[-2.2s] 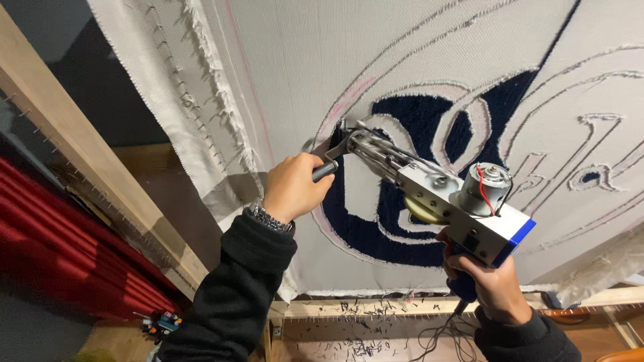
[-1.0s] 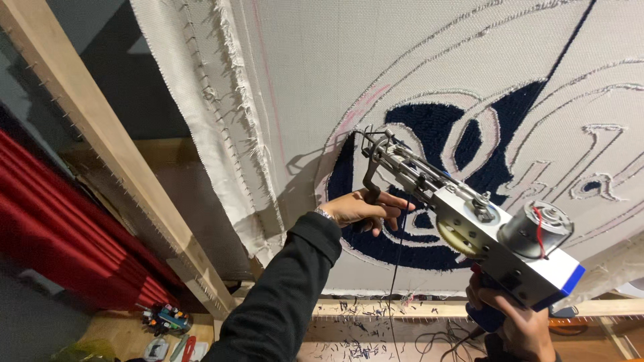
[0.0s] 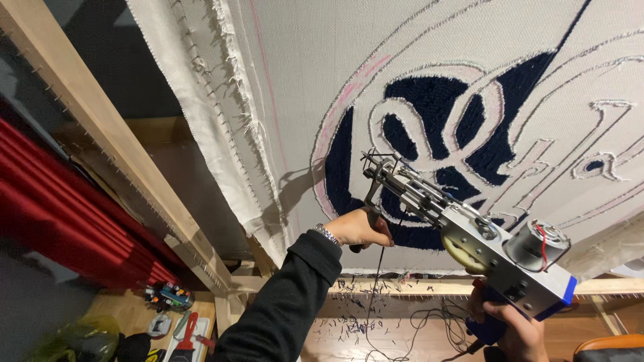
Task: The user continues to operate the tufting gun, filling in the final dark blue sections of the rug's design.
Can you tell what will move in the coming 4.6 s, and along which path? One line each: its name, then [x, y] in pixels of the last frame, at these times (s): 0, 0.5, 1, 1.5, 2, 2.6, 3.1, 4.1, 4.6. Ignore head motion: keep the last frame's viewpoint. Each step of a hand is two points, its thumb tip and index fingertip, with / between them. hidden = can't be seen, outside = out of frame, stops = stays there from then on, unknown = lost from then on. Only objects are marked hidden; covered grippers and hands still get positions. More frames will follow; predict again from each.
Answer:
silver and blue tufting gun: [478, 241] [448, 266] [435, 266] [435, 261] [419, 244] [422, 239] [425, 232] [431, 221] [417, 223]
left hand: [391, 248]/[391, 250] [386, 260]/[387, 252] [378, 259]/[377, 256] [377, 255]/[376, 252] [359, 234]/[345, 238] [342, 228]/[333, 236] [343, 221]/[332, 229] [344, 209]/[335, 218] [335, 201]/[326, 207]
right hand: [490, 309]/[485, 285] [453, 323]/[449, 310] [442, 318]/[438, 308] [440, 313]/[437, 300] [422, 295]/[423, 287] [424, 290]/[424, 295] [429, 284]/[430, 288] [437, 278]/[438, 257] [418, 273]/[427, 253]

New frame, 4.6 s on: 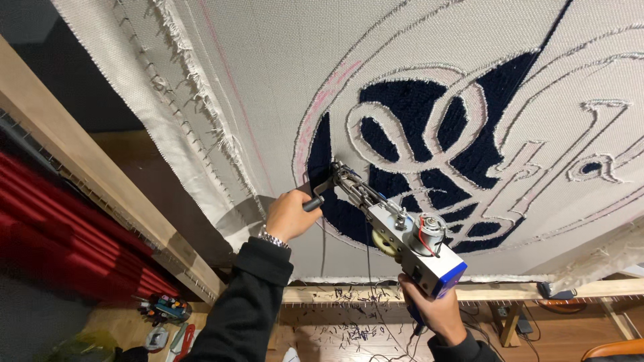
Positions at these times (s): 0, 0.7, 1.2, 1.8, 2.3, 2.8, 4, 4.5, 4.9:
silver and blue tufting gun: [402, 236] [412, 230] [416, 224] [419, 218] [419, 212] [410, 211] [424, 200] [416, 199] [433, 193]
left hand: [317, 216]/[306, 223] [315, 215]/[301, 220] [314, 208]/[302, 217] [312, 199]/[298, 209] [316, 194]/[300, 206] [308, 189]/[305, 195] [306, 170]/[294, 182] [305, 169]/[291, 179] [312, 167]/[302, 181]
right hand: [405, 289]/[416, 267] [413, 286]/[415, 273] [417, 282]/[417, 268] [421, 277]/[421, 266] [423, 273]/[425, 270] [410, 274]/[423, 245] [424, 262]/[421, 244] [421, 257]/[437, 223] [431, 247]/[428, 236]

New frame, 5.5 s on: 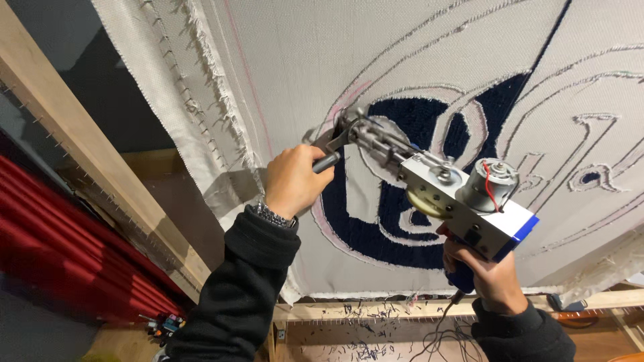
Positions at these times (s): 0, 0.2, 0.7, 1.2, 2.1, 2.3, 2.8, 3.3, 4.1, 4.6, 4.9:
silver and blue tufting gun: [448, 198] [452, 202] [475, 223] [498, 245] [505, 284] [506, 288] [498, 293] [485, 288] [473, 292] [473, 295] [476, 284]
left hand: [329, 170]/[324, 185] [333, 178]/[329, 186] [397, 219]/[417, 207] [407, 236]/[437, 226] [351, 188]/[340, 191] [350, 196]/[351, 202] [345, 179]/[346, 185] [373, 247]/[375, 244] [410, 287]/[406, 287] [414, 285]/[405, 271] [395, 266]/[369, 263]
right hand: [447, 245]/[444, 240] [450, 256]/[449, 248] [488, 287]/[479, 271] [501, 297]/[493, 271] [516, 350]/[523, 330] [516, 360]/[521, 349] outside/[511, 345] [500, 361]/[492, 349] [496, 360]/[492, 357] [495, 360]/[494, 361] [485, 347]/[469, 326]

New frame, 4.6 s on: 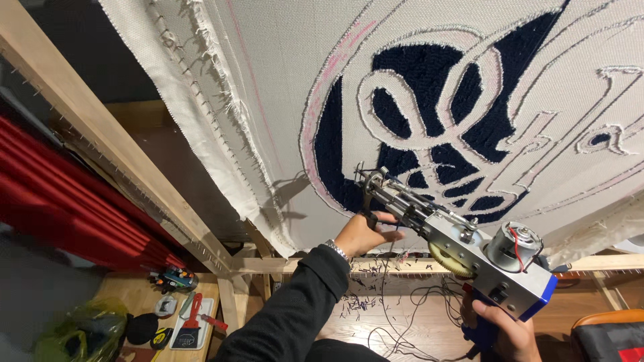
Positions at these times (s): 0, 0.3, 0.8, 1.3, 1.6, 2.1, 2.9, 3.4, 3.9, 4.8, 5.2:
silver and blue tufting gun: [463, 249] [467, 240] [436, 250] [424, 248] [421, 247] [419, 245] [409, 234] [391, 226] [398, 228] [408, 223] [411, 219]
left hand: [405, 239]/[397, 227] [388, 221]/[362, 218] [357, 221]/[339, 217] [324, 218]/[330, 218] [332, 220]/[331, 216] [330, 218]/[327, 215] [326, 207]/[323, 209] [326, 194]/[312, 199] [323, 199]/[314, 202] [329, 199]/[316, 203] [324, 193]/[313, 200]
right hand: [477, 309]/[476, 310] [469, 297]/[456, 278] [435, 297]/[433, 292] [418, 297]/[425, 293] [417, 298]/[425, 291] [416, 295]/[422, 286] [410, 284]/[419, 274] [384, 270]/[396, 255] [397, 275]/[407, 262] [410, 274]/[424, 262] [410, 270]/[415, 259]

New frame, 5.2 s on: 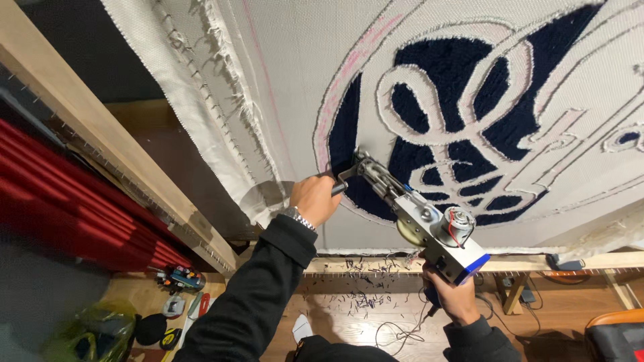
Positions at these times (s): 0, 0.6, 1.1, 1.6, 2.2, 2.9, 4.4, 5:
silver and blue tufting gun: [429, 224] [424, 217] [432, 215] [434, 208] [439, 203] [438, 206] [450, 189] [453, 176]
left hand: [339, 198]/[327, 205] [339, 195]/[329, 201] [340, 193]/[330, 201] [338, 188]/[328, 196] [336, 179]/[326, 187] [335, 177]/[325, 185] [332, 156]/[322, 161] [335, 144]/[321, 144]
right hand: [427, 275]/[432, 264] [426, 267]/[434, 258] [434, 266]/[439, 248] [439, 264]/[451, 245] [442, 257]/[447, 235] [439, 259]/[440, 238] [445, 248]/[447, 231] [449, 239]/[453, 223]

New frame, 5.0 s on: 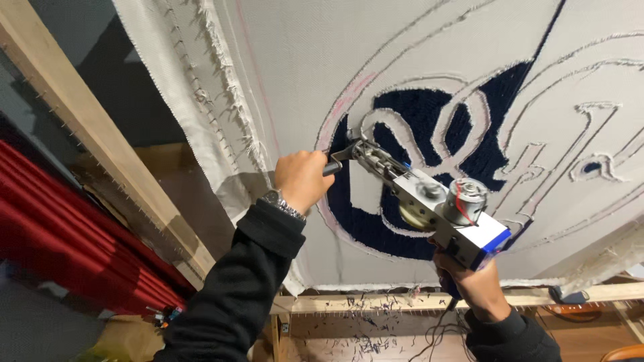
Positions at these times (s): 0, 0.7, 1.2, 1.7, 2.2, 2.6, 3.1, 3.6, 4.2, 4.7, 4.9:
silver and blue tufting gun: [433, 204] [439, 193] [439, 184] [445, 196] [489, 214] [503, 225] [530, 252] [513, 291] [432, 287] [450, 296] [455, 298]
left hand: [329, 179]/[316, 179] [328, 167]/[312, 171] [329, 157]/[315, 161] [345, 173]/[338, 181] [405, 213]/[424, 212] [433, 206]/[425, 205] [443, 254]/[452, 260] [431, 280]/[444, 279] [377, 273]/[390, 280] [385, 280]/[399, 288] [392, 283]/[405, 293]
right hand: [435, 262]/[437, 247] [437, 252]/[436, 239] [436, 245]/[439, 233] [441, 253]/[449, 252] [496, 277]/[491, 261] [510, 291]/[511, 275] [543, 326]/[545, 312] [523, 350]/[532, 353] [477, 339]/[509, 302] [490, 342]/[527, 309] [498, 346]/[536, 311]

